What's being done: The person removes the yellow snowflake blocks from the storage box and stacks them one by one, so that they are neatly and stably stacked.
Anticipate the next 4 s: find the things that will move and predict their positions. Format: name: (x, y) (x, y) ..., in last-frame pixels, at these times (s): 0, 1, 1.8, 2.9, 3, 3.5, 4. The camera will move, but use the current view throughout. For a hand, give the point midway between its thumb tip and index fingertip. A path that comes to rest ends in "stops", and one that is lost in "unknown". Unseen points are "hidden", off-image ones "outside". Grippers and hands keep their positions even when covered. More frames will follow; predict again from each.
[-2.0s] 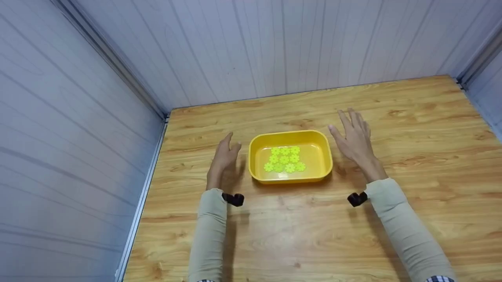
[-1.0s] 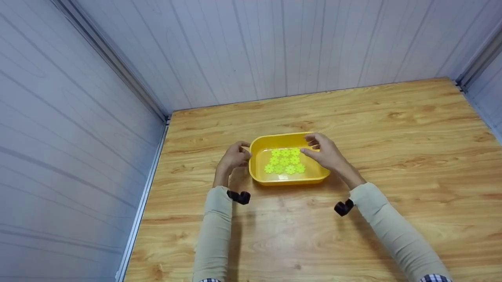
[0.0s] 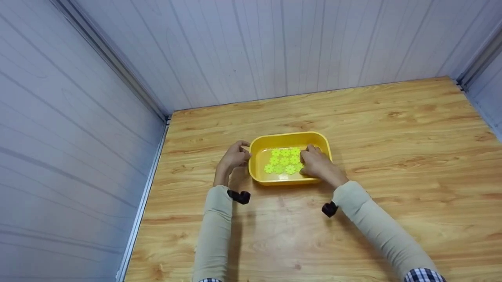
yellow snowflake block: (300, 168) (294, 159) (313, 141) (347, 149) (347, 151) (350, 153) (350, 154)
right hand: (300, 167) (296, 155) (316, 139) (349, 146) (350, 149) (355, 152) (357, 149)

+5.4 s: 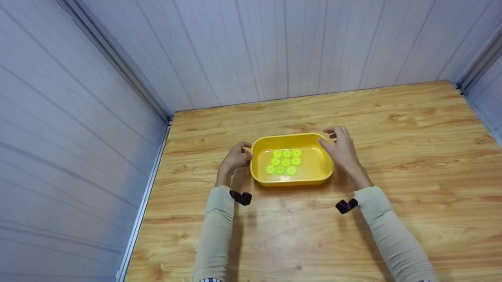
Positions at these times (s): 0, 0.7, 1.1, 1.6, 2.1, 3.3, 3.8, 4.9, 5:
yellow snowflake block: (296, 161) (296, 161) (296, 161) (295, 161) (296, 161) (297, 152) (309, 145) (335, 142) (338, 143)
right hand: (319, 133) (295, 147) (293, 152) (293, 159) (294, 160) (299, 148) (310, 140) (337, 137) (339, 138)

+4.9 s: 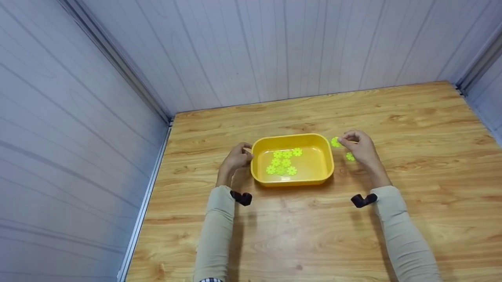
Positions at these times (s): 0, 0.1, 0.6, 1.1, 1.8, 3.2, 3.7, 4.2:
yellow snowflake block: (336, 142) (338, 143) (349, 151) (351, 155) (351, 156) hidden (351, 156) (351, 156)
right hand: (338, 137) (339, 138) (350, 146) (354, 151) (353, 151) (319, 133) (301, 140) (294, 148)

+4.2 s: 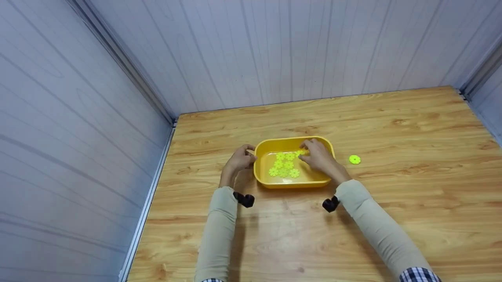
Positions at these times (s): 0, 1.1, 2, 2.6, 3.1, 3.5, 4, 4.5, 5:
yellow snowflake block: (300, 154) (302, 159) (297, 153) (312, 144) (326, 141) (339, 142) (350, 149) (354, 157) (355, 158)
right hand: (297, 151) (301, 158) (298, 149) (314, 139) (328, 136) (341, 139) (353, 145) (357, 152) (357, 154)

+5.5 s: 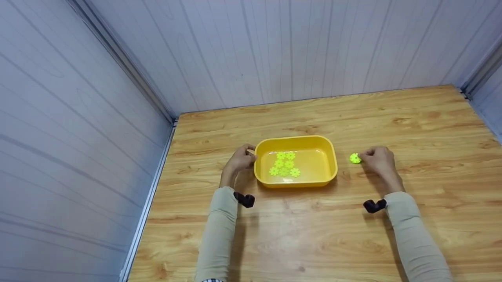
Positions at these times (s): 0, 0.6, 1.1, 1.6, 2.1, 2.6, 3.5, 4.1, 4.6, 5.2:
yellow snowflake block: (295, 172) (295, 172) (295, 172) (295, 172) (295, 172) (295, 172) (295, 172) (294, 171) (291, 165) (296, 157)
right hand: (359, 154) (360, 153) (355, 137) (335, 137) (315, 143) (300, 153) (293, 170) (293, 168) (293, 162) (300, 152)

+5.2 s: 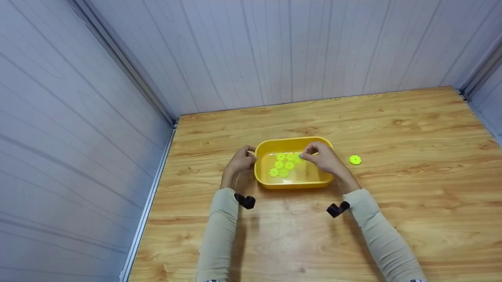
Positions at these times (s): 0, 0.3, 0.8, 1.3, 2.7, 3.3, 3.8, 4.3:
yellow snowflake block: (296, 158) (305, 151) (321, 146) (336, 145) (355, 159) stops
right hand: (300, 154) (307, 148) (323, 142) (338, 142) (359, 157) (358, 157) (358, 152) (346, 146)

